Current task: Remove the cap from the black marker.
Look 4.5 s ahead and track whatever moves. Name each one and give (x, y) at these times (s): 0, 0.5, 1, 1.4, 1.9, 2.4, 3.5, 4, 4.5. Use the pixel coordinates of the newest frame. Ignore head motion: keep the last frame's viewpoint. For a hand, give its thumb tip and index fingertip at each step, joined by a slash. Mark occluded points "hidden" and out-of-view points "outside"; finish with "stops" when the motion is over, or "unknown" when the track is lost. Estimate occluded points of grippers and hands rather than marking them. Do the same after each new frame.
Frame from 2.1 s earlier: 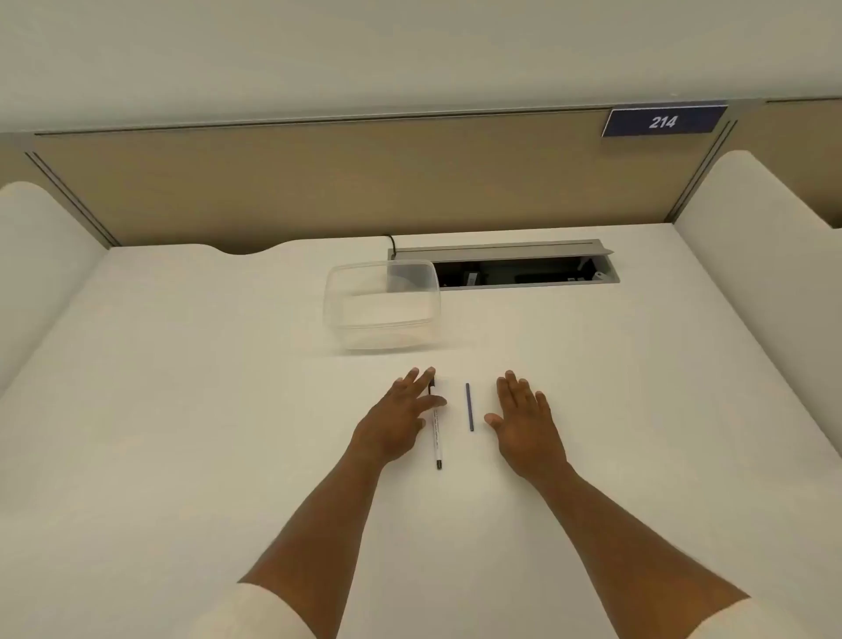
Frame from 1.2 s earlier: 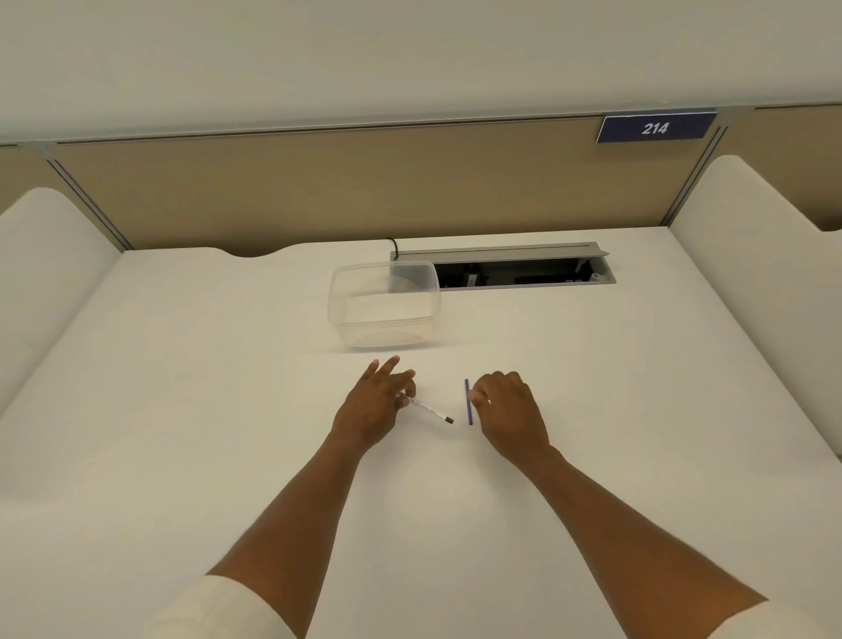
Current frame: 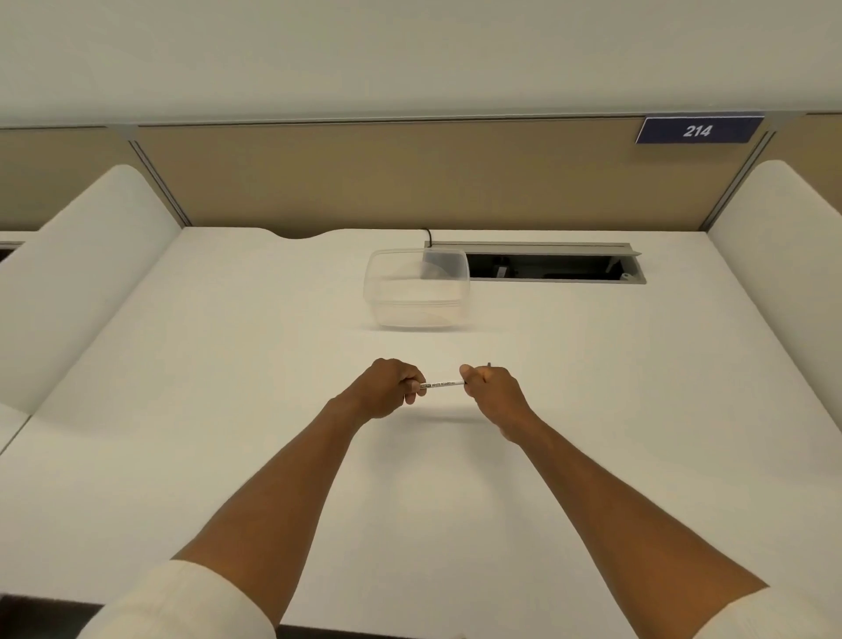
white marker body with black top: (433, 385) (414, 386) (413, 367) stops
left hand: (412, 382)/(419, 396) (395, 385)/(400, 401) (400, 375)/(404, 373) (401, 367)/(405, 377) (396, 363)/(401, 369) stops
right hand: (464, 365)/(474, 394) (449, 374)/(453, 398) (450, 354)/(457, 381) (449, 357)/(455, 371) (447, 353)/(450, 368) stops

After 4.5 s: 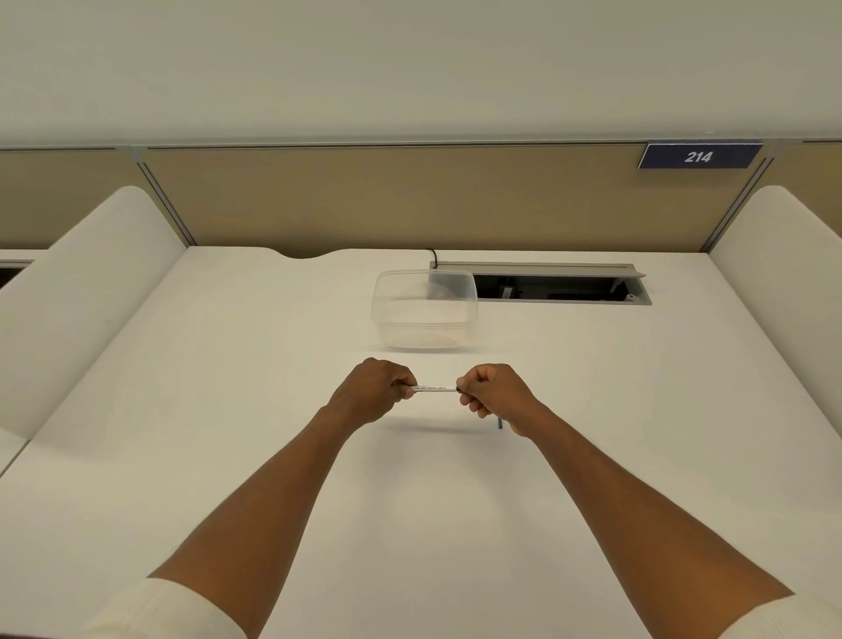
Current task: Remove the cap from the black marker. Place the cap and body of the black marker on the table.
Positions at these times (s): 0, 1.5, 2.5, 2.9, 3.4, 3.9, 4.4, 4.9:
white marker body with black top: (422, 389) (421, 389) (386, 373) (388, 392) (397, 400) (393, 395) stops
short black end cap: (459, 389) (458, 389) (495, 363) (483, 377) (470, 390) (463, 391) (463, 395) hidden
left hand: (407, 391)/(410, 396) (405, 391)/(410, 397) (368, 376)/(374, 385) (373, 396)/(377, 402) (384, 403)/(389, 406) (380, 397)/(385, 400) stops
right hand: (459, 382)/(462, 391) (459, 385)/(459, 390) (505, 368)/(506, 370) (491, 389)/(494, 382) (484, 398)/(476, 400) (465, 397)/(468, 399) (465, 399)/(471, 397) (457, 388)/(468, 395)

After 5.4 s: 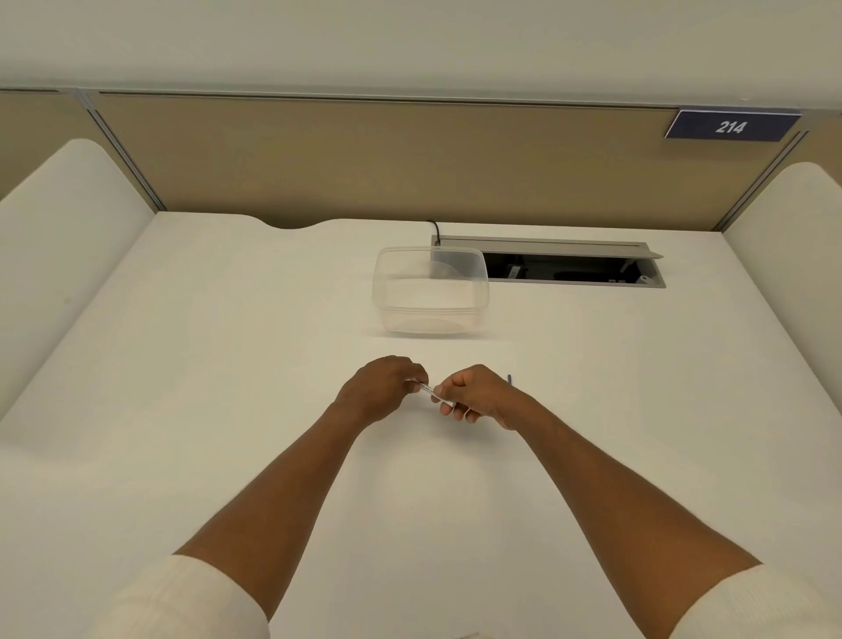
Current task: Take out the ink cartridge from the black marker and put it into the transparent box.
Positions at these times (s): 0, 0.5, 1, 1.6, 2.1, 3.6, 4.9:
white marker body with black top: (425, 389) (443, 344) (450, 365) (447, 371) (445, 368) (462, 371) (467, 362)
left hand: (413, 382)/(424, 382) (407, 402)/(391, 362) (410, 406)/(392, 365) (410, 407)/(392, 364) (410, 406)/(392, 365) (409, 407)/(391, 364) (441, 411)/(435, 400)
right hand: (436, 389)/(436, 402) (450, 382)/(448, 376) (447, 397)/(449, 393) (448, 397)/(446, 393) (447, 394)/(441, 391) (445, 383)/(443, 393) (447, 381)/(453, 389)

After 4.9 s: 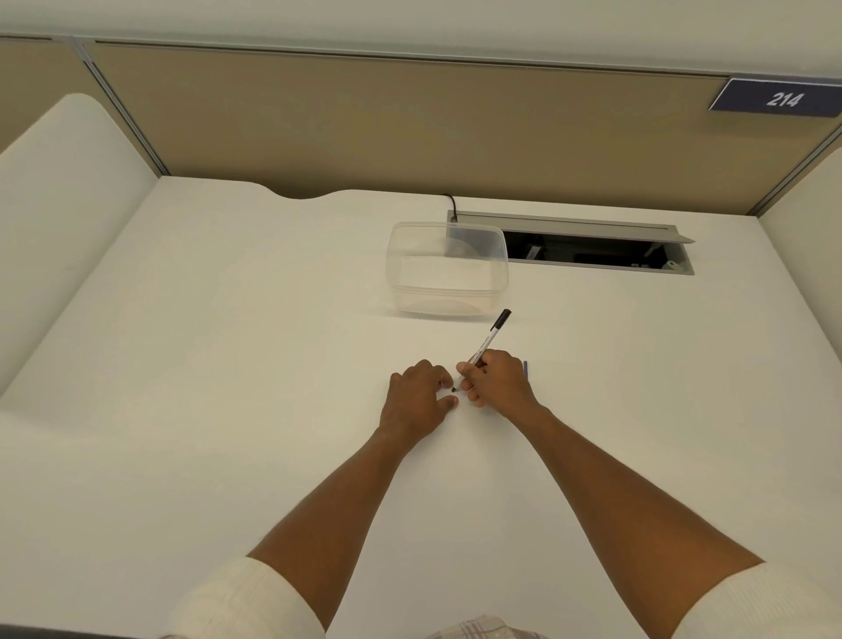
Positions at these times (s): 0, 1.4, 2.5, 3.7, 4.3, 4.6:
white marker body with black top: (483, 347) (478, 331) (451, 389) stops
black ink cartridge: (454, 389) (427, 400) (412, 394) (440, 345) (442, 267) (437, 263)
left hand: (454, 396)/(448, 384) (408, 422)/(407, 423) (390, 417)/(391, 420) (414, 383)/(415, 351) (420, 374)/(414, 337) (420, 373)/(414, 336)
right hand: (461, 365)/(467, 374) (461, 354)/(464, 356) (450, 411)/(460, 403) (461, 341)/(456, 341) (462, 265)/(457, 264) (454, 258)/(449, 259)

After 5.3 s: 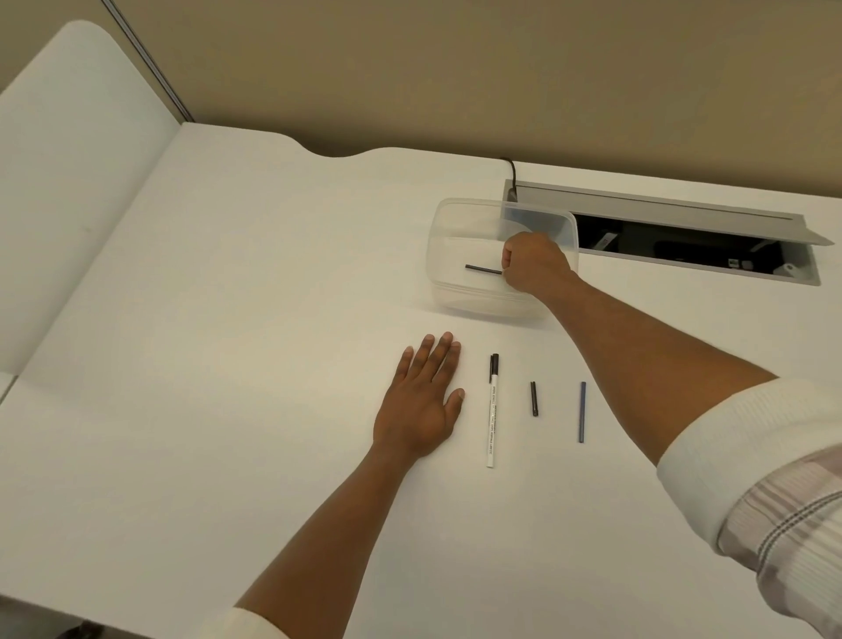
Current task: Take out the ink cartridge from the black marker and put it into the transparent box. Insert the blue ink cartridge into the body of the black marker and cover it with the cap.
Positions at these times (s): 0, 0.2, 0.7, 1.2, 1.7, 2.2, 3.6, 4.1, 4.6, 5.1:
white marker body with black top: (492, 410) (492, 410) (492, 410) (492, 410) (492, 410) (492, 410) (485, 436) (467, 415) stops
blue ink cartridge: (581, 412) (581, 412) (581, 412) (581, 412) (581, 412) (581, 412) (581, 412) (582, 405) (577, 409) (538, 431)
left hand: (456, 387)/(452, 342) (455, 387)/(451, 342) (455, 387)/(451, 343) (452, 392)/(447, 348) (450, 409)/(445, 363) (460, 426)/(476, 383) (478, 424)/(487, 426) (460, 410)/(471, 413) (456, 413)/(464, 413) (449, 416)/(460, 417)
right hand: (516, 266)/(511, 259) (517, 267)/(512, 259) (514, 253)/(516, 250) (572, 266)/(568, 268) (607, 399)/(600, 389) (614, 457)/(610, 449) (618, 442)/(612, 431) (590, 419)/(599, 415) (603, 429)/(600, 417) (565, 445)/(561, 452)

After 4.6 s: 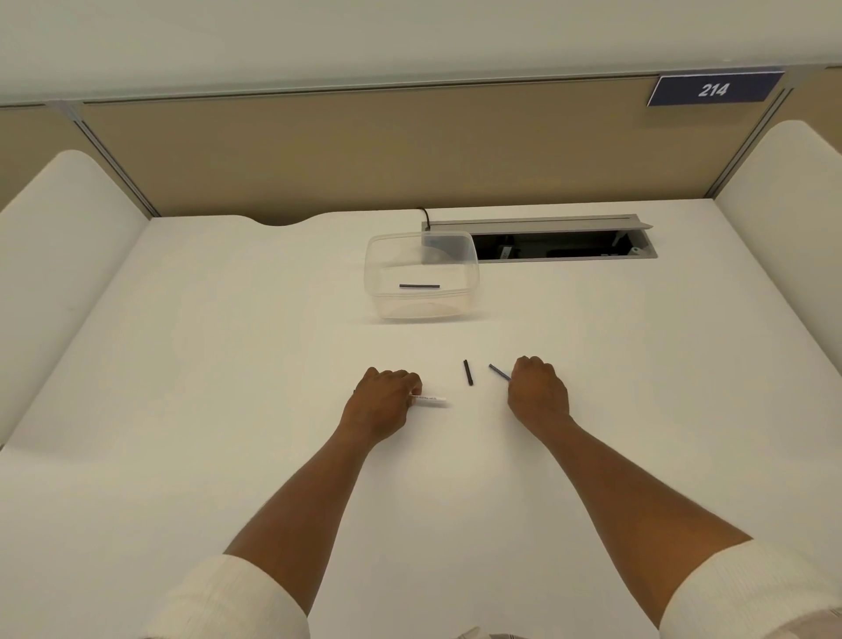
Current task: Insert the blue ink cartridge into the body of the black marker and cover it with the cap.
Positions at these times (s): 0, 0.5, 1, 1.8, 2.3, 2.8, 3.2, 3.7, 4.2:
blue ink cartridge: (504, 375) (473, 393) (464, 405) (463, 405) (466, 404) (465, 404) (465, 407) (458, 401) (454, 373)
right hand: (523, 383)/(520, 376) (493, 395)/(491, 401) (484, 407)/(483, 413) (484, 407)/(482, 413) (488, 407)/(485, 411) (487, 407)/(484, 411) (484, 408)/(481, 414) (473, 404)/(468, 401) (475, 385)/(468, 371)

